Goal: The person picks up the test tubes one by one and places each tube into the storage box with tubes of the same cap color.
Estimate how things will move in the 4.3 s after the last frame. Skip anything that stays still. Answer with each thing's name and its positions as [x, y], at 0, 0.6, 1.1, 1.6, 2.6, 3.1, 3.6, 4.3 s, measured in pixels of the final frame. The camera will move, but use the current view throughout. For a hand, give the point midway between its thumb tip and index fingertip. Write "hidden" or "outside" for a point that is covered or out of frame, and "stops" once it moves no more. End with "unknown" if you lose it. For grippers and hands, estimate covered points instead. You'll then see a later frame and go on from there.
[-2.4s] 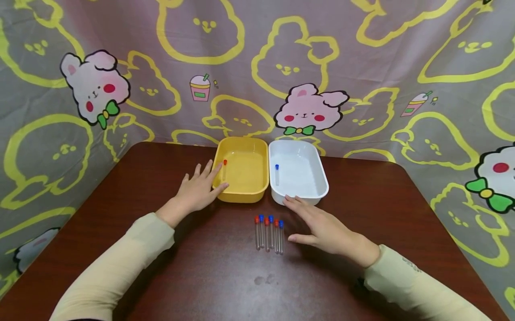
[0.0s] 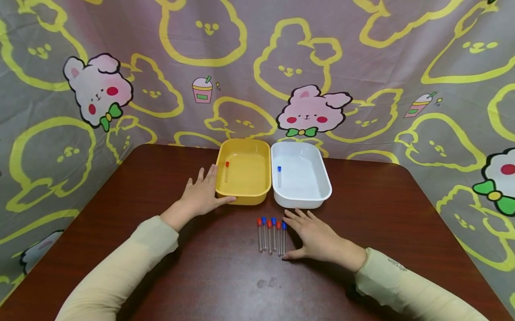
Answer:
blue-capped test tube: [284, 240] [285, 240] [285, 241] [287, 242] [293, 231] [291, 219] [290, 210] [289, 194]
right hand: [284, 238] [284, 239] [285, 241] [287, 241] [292, 230] [290, 218] [288, 209] [288, 192]

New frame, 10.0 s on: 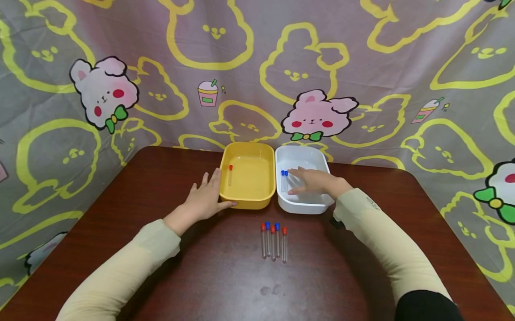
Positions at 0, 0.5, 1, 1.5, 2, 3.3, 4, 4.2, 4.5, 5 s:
right hand: [287, 182] [294, 177] [293, 180] [296, 185] [297, 196] [289, 231] [285, 243] stops

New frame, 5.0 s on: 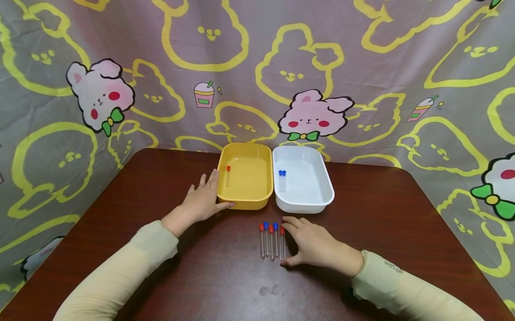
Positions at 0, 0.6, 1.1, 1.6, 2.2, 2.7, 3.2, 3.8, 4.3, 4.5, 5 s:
red-capped test tube: [283, 245] [284, 246] [286, 246] [289, 234] [290, 217] [286, 209] [277, 204] [265, 194] [258, 191] [256, 187] [250, 180]
right hand: [282, 244] [283, 245] [286, 243] [288, 233] [289, 218] [284, 209] [276, 204] [265, 194] [258, 190] [256, 187] [249, 180]

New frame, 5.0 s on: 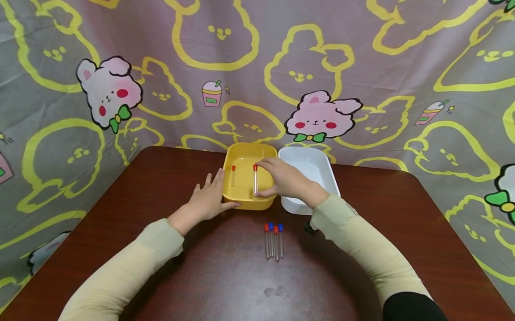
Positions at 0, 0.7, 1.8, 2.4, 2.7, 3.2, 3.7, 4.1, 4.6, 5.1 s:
red-capped test tube: [256, 180] [248, 178] [241, 177] [240, 178] [241, 179] [239, 179] stops
right hand: [256, 180] [247, 178] [240, 177] [239, 180] [239, 179] [237, 179] [236, 179] [237, 176] [242, 175] [246, 176]

